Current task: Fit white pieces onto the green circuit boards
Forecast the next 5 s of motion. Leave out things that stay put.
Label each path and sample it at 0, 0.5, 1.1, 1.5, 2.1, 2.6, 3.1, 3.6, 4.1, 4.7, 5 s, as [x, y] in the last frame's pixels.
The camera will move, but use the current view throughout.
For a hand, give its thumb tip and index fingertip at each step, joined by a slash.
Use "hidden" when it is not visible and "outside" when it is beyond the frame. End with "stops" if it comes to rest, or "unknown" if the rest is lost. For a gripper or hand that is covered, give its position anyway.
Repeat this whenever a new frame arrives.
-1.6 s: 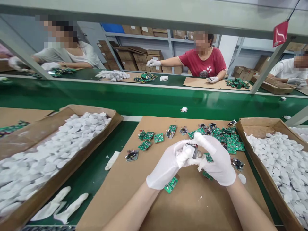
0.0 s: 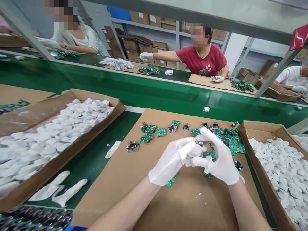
green circuit board: [200, 150] [193, 152] [193, 147] [192, 146] [191, 149] [190, 152] [191, 154] [191, 153] [191, 153] [194, 153] [196, 152]
white plastic piece: [196, 150] [190, 153] [188, 150] [190, 148] [190, 147] [192, 144] [194, 150] [195, 148] [194, 150] [197, 149] [199, 148]
left hand: [199, 144]/[199, 151] [196, 145]/[190, 152] [189, 137]/[192, 150] [196, 152]/[197, 146] [188, 136]/[199, 141] [187, 138]/[193, 154] [189, 140]/[195, 157] [191, 138]/[194, 158] [189, 138]/[192, 155] [191, 139]/[190, 156] [192, 139]/[193, 155]
right hand: [196, 156]/[200, 131] [193, 157]/[191, 143] [194, 152]/[188, 144] [197, 155]/[195, 137] [198, 151]/[193, 136] [197, 151]/[203, 130] [196, 156]/[187, 137] [194, 156]/[185, 141] [193, 154]/[182, 142] [197, 154]/[194, 130] [200, 156]/[196, 129]

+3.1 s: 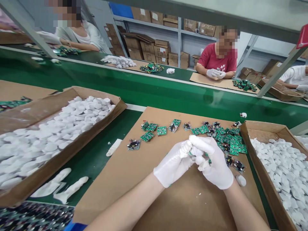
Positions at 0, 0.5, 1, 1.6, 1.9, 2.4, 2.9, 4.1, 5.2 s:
white plastic piece: [196, 150] [196, 149] [193, 151] [194, 150] [195, 149] [194, 150] [192, 152] [197, 161] [194, 150]
left hand: [190, 139]/[196, 157] [193, 138]/[195, 158] [191, 138]/[193, 155] [193, 139]/[192, 156] [194, 139]/[195, 155] [195, 142]/[194, 155] [196, 144]/[195, 153] [200, 150]/[202, 167] [192, 139]/[194, 153]
right hand: [198, 157]/[189, 137] [196, 156]/[187, 141] [195, 154]/[184, 142] [198, 154]/[196, 130] [202, 156]/[198, 129] [203, 156]/[195, 130] [203, 158]/[191, 139] [186, 175]/[191, 148] [189, 161]/[200, 123]

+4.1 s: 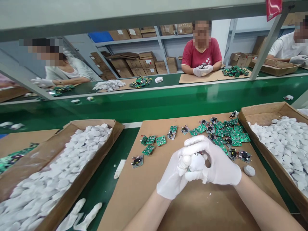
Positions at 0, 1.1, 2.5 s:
green circuit board: hidden [194, 158] [209, 109]
white plastic piece: [196, 162] [193, 152] [209, 107]
left hand: [189, 154]/[198, 170] [180, 144]/[189, 156] [196, 157]/[195, 147]
right hand: [184, 182]/[183, 153] [185, 166]/[189, 125] [222, 95]/[224, 91]

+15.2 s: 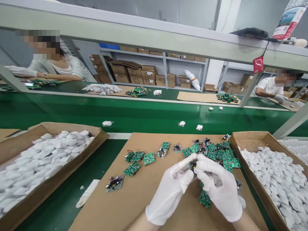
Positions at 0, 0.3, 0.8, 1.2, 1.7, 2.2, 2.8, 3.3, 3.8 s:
green circuit board: [193, 166] [194, 168] [196, 173] [198, 177] [191, 174] stops
white plastic piece: hidden hidden hidden hidden [193, 169] [194, 171] [195, 174] [195, 178] [196, 178]
left hand: [194, 171]/[196, 154] [197, 173]/[196, 158] [200, 178]/[196, 164] [203, 182]/[198, 167] [189, 170]/[194, 161] [200, 176]/[200, 166] [195, 176]/[199, 163] [194, 178]/[199, 169] [197, 182]/[202, 173]
right hand: [199, 176]/[197, 166] [200, 169]/[202, 174] [203, 166]/[201, 177] [205, 175]/[197, 179] [209, 172]/[203, 159] [201, 175]/[196, 166] [201, 180]/[200, 158] [195, 192]/[197, 167] unknown

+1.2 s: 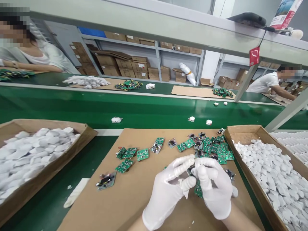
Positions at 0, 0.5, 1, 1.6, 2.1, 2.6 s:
green circuit board: [192, 171] [185, 169] [188, 168] [186, 166] [184, 169] [186, 169]
white plastic piece: hidden [187, 163] [188, 166] [189, 169] [189, 172] [190, 172]
left hand: [197, 176]/[193, 162] [183, 165]/[188, 156] [194, 171]/[195, 160] [189, 171]/[194, 157] [188, 173]/[194, 163] [191, 176]/[196, 167]
right hand: [199, 169]/[191, 173] [203, 165]/[197, 153] [195, 169]/[190, 160] [195, 174]/[194, 153] [189, 185]/[191, 161] unknown

